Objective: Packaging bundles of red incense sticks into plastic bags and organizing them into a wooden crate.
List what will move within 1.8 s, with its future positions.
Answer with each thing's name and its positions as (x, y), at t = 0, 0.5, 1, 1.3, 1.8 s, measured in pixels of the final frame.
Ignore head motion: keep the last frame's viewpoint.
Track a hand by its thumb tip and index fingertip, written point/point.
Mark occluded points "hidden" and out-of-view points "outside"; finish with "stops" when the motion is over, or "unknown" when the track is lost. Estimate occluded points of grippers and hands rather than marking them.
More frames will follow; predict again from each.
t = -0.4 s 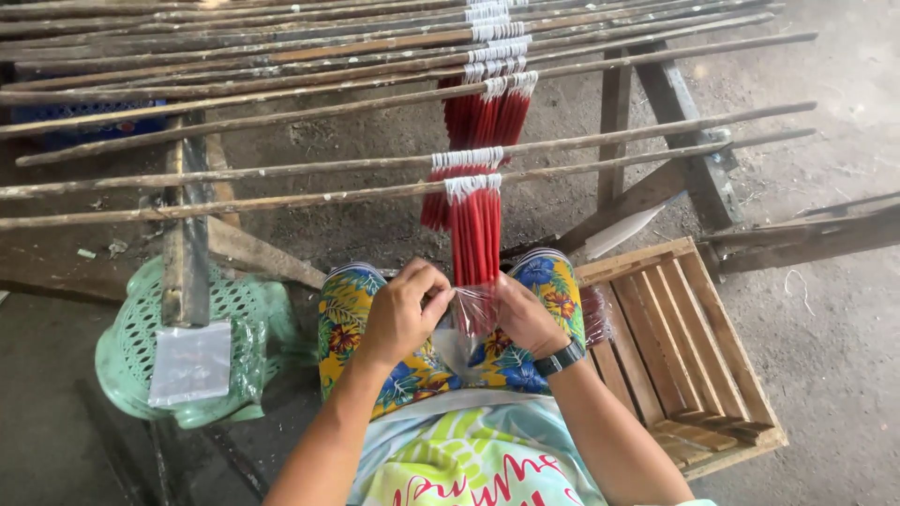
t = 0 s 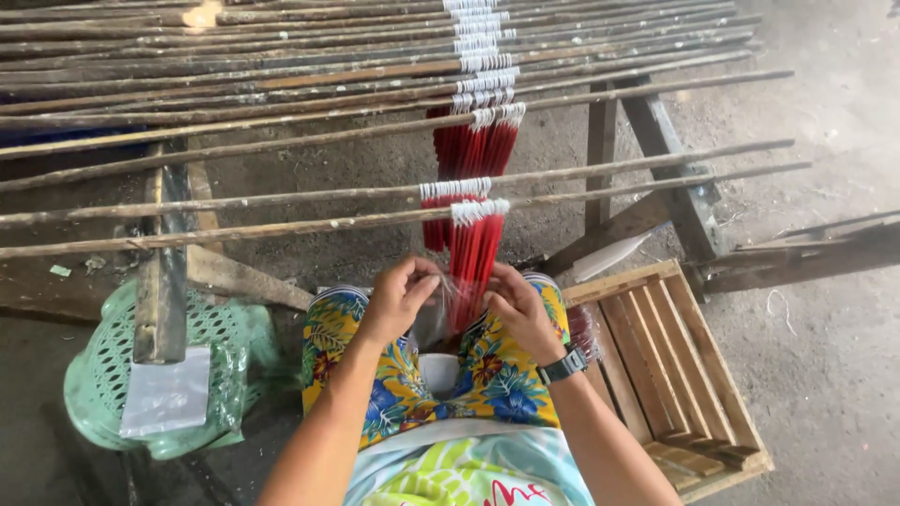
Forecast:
clear plastic bag: (447, 309) (450, 300) (459, 311) (456, 301) (480, 284)
bundle of red sticks with white strings: (474, 260) (478, 251) (477, 250) (477, 253) (490, 250)
bundle of red sticks with white strings: (439, 221) (439, 221) (439, 221) (442, 236) (428, 253)
left hand: (436, 279)/(439, 274) (445, 274)/(446, 271) (445, 270)/(445, 261) (458, 219)/(439, 178) (460, 238)/(463, 217)
right hand: (484, 296)/(481, 265) (497, 270)/(515, 246) (478, 283)/(478, 282) (480, 294)/(480, 293) (510, 295)/(510, 288)

